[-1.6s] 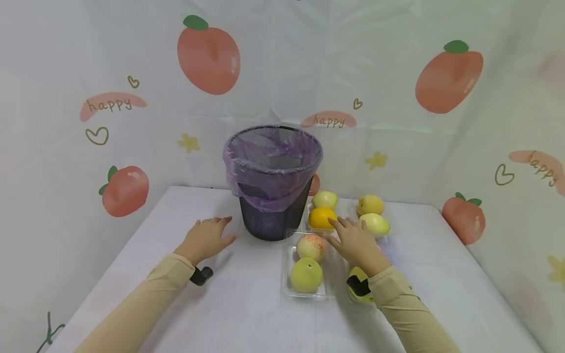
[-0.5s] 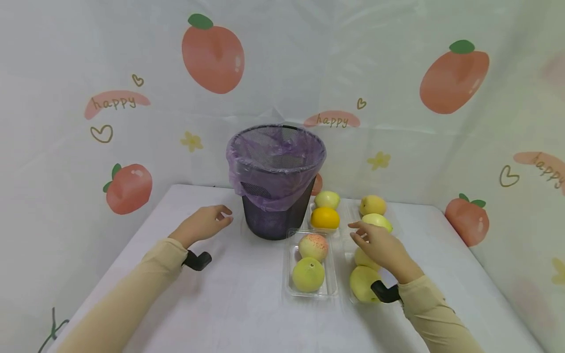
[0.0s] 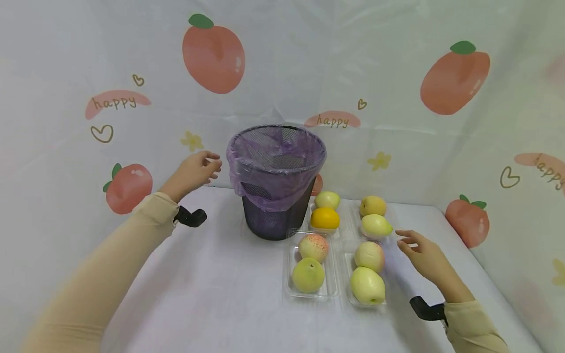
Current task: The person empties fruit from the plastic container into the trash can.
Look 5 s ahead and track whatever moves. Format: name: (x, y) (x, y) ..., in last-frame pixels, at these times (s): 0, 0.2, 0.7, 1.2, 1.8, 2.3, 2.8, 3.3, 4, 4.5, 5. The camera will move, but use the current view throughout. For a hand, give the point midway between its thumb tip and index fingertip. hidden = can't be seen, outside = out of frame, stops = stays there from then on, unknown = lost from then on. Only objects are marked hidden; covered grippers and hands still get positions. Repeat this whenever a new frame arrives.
left hand: (217, 159) (218, 141) (227, 137) (234, 140) stops
right hand: (396, 239) (402, 246) (394, 264) (388, 272) (388, 276) (386, 276) (384, 276) (383, 276) (385, 273) (388, 265) (393, 269)

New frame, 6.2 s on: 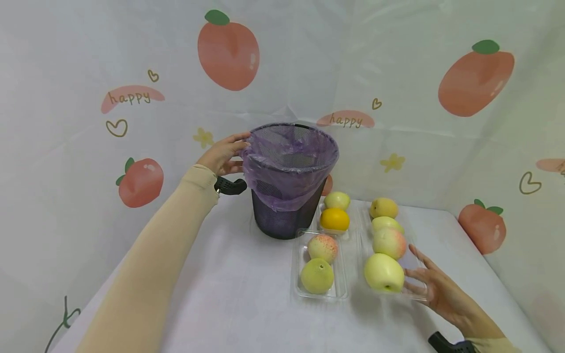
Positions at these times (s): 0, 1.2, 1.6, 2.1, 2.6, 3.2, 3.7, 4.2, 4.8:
clear plastic container: (391, 264) (382, 239) (383, 225) (382, 203) (380, 174) (374, 138) (367, 127) (361, 118) (353, 115)
pale yellow apple: (384, 274) (374, 247) (375, 232) (373, 211) (370, 182) (363, 146) (355, 137) (350, 129) (342, 131)
pale peach with pink blush: (389, 243) (380, 219) (381, 206) (381, 185) (381, 155) (375, 122) (371, 111) (366, 103) (349, 104)
right hand: (415, 259) (405, 235) (406, 222) (405, 198) (403, 166) (398, 128) (390, 110) (380, 99) (365, 97)

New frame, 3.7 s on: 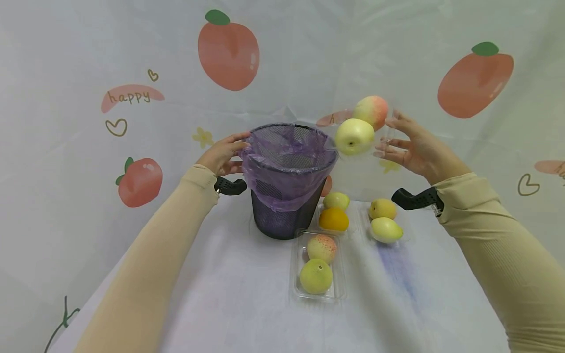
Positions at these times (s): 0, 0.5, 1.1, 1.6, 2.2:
clear plastic container: (366, 127) (361, 118) (353, 116) (349, 112) (346, 112)
pale yellow apple: (355, 137) (349, 130) (341, 132) stops
pale peach with pink blush: (371, 112) (365, 104) (349, 104) (347, 100) (342, 99)
right hand: (390, 111) (380, 100) (365, 98) (359, 96) (353, 98)

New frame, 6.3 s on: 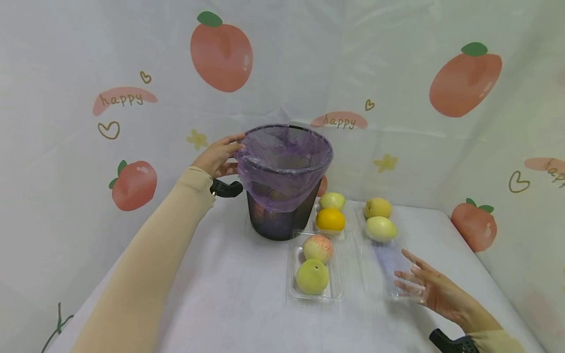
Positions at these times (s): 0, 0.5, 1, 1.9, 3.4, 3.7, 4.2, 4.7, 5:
clear plastic container: (387, 267) (385, 277) (386, 283) (388, 284) (382, 287) stops
right hand: (409, 261) (408, 270) (409, 276) (414, 281) (420, 279) (429, 265) (403, 246) (360, 246) (347, 251)

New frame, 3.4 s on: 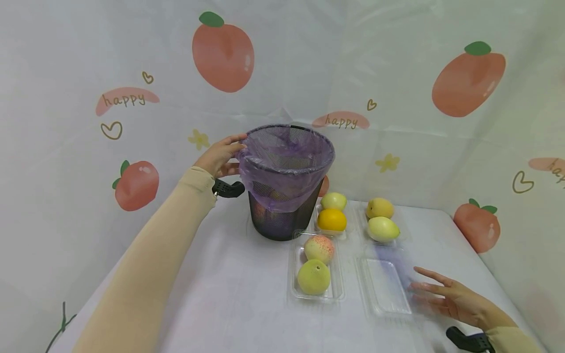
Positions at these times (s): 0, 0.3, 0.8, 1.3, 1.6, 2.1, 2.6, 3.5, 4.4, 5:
right hand: (422, 280) (432, 266) (405, 247) (362, 247) (349, 252) (339, 261) (333, 269) (334, 263) stops

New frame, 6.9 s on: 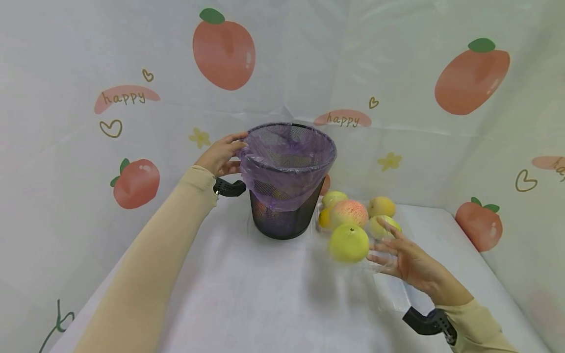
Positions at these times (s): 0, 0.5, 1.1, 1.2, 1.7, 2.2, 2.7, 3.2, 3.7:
clear plastic container: (356, 237) (375, 218) (382, 186) (383, 180) (380, 158) (373, 141) (370, 127) (365, 118) (360, 113)
yellow-green pear: (349, 244) (368, 225) (375, 192) (375, 185) (371, 161) (363, 146) (359, 133) (353, 130) (348, 128)
red speckled peach: (349, 216) (367, 196) (376, 165) (377, 159) (378, 137) (371, 123) (371, 110) (366, 104) (361, 99)
right hand: (378, 229) (400, 210) (410, 177) (411, 172) (408, 147) (401, 128) (398, 109) (387, 101) (378, 95)

